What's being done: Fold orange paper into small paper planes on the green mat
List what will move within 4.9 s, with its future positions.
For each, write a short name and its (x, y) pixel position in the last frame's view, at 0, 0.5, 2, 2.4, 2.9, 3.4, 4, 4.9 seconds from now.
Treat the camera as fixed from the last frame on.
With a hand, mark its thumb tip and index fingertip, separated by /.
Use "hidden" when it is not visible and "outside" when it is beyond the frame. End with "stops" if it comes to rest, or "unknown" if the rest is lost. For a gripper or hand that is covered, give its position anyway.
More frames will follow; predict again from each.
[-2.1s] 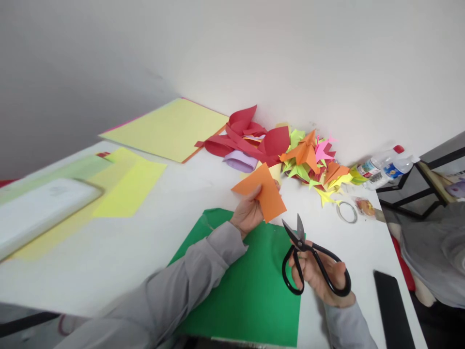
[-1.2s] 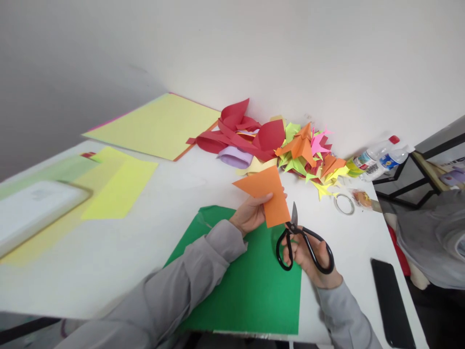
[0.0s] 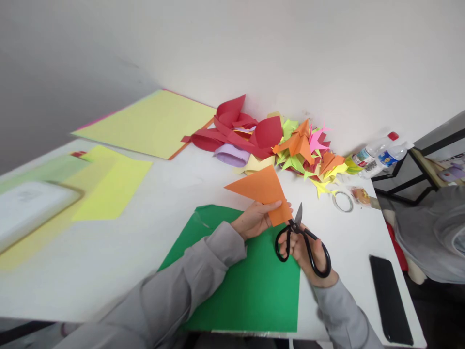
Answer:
left hand: (282, 202)/(285, 202) (283, 202)/(286, 203) (281, 200)/(284, 195) (281, 200)/(282, 189) (279, 200)/(282, 187) (278, 198)/(279, 183) (276, 197)/(276, 183) (281, 202)/(282, 191)

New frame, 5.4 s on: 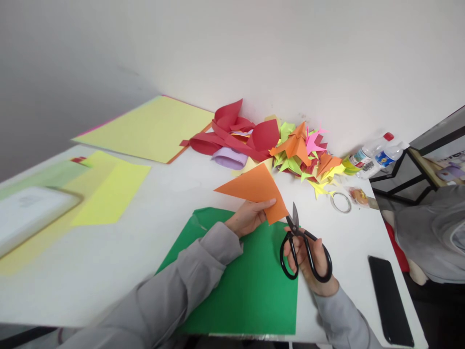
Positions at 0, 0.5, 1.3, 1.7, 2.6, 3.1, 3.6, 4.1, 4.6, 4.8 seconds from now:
orange paper piece: (258, 188) (265, 192) (264, 190) (268, 194) (268, 192) (269, 194) (270, 195) (269, 193) (271, 196) (273, 197)
left hand: (276, 201)/(276, 193) (282, 207)/(282, 203) (279, 205)/(280, 198) (282, 210)/(283, 203) (278, 200)/(279, 197) (277, 203)/(278, 195) (278, 203)/(280, 197) (276, 201)/(277, 193) (280, 205)/(281, 199) (280, 205)/(280, 199)
right hand: (318, 239)/(288, 232) (314, 237)/(288, 234) (317, 241)/(294, 232) (314, 240)/(292, 229) (314, 240)/(291, 226) stops

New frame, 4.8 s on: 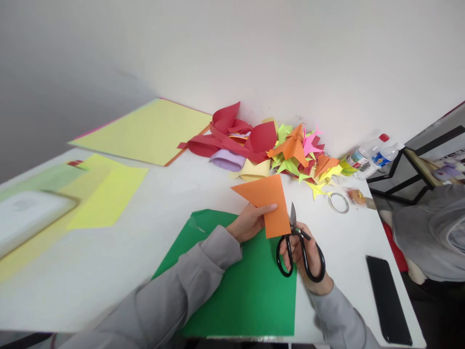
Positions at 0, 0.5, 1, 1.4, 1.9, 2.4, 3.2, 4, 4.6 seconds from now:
orange paper piece: (270, 198) (268, 198) (266, 197) (266, 197) (261, 193) (253, 189) (254, 189) (269, 199) (272, 202)
left hand: (278, 206)/(278, 200) (278, 207)/(277, 197) (278, 206)/(276, 197) (277, 205)/(274, 193) (271, 200)/(268, 189) (261, 191)/(258, 185) (261, 192)/(259, 185) (278, 207)/(278, 201) (276, 205)/(277, 199)
right hand: (312, 239)/(289, 225) (308, 241)/(288, 225) (310, 239)/(290, 225) (310, 239)/(290, 226) (318, 236)/(299, 224) (315, 236)/(294, 231) (309, 240)/(288, 234) (312, 232)/(292, 221) (316, 229)/(294, 224)

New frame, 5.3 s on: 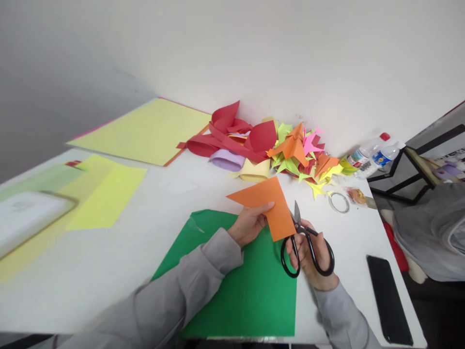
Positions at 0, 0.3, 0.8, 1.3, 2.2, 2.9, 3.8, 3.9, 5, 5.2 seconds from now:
orange paper piece: (270, 200) (269, 199) (265, 197) (266, 199) (272, 205) (271, 204) (273, 207) stops
left hand: (274, 203)/(272, 193) (273, 202)/(271, 191) (271, 202)/(269, 190) (273, 204)/(271, 191) (278, 209)/(277, 203) stops

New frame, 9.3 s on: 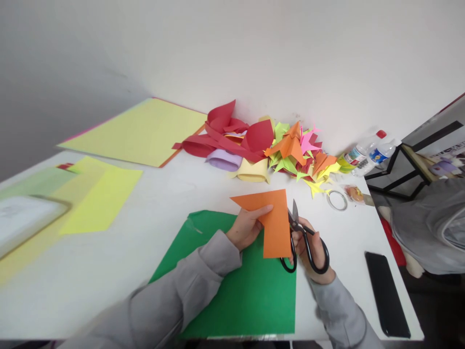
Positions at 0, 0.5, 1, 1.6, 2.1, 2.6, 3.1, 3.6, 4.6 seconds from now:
orange paper piece: (272, 212) (274, 216) (274, 217) (273, 216) (275, 221) (274, 219) (276, 223) stops
left hand: (274, 206)/(272, 198) (275, 208)/(272, 199) (276, 208)/(273, 197) (275, 207)/(272, 197) (278, 211)/(274, 202) (277, 211)/(274, 197) (280, 214)/(277, 205) stops

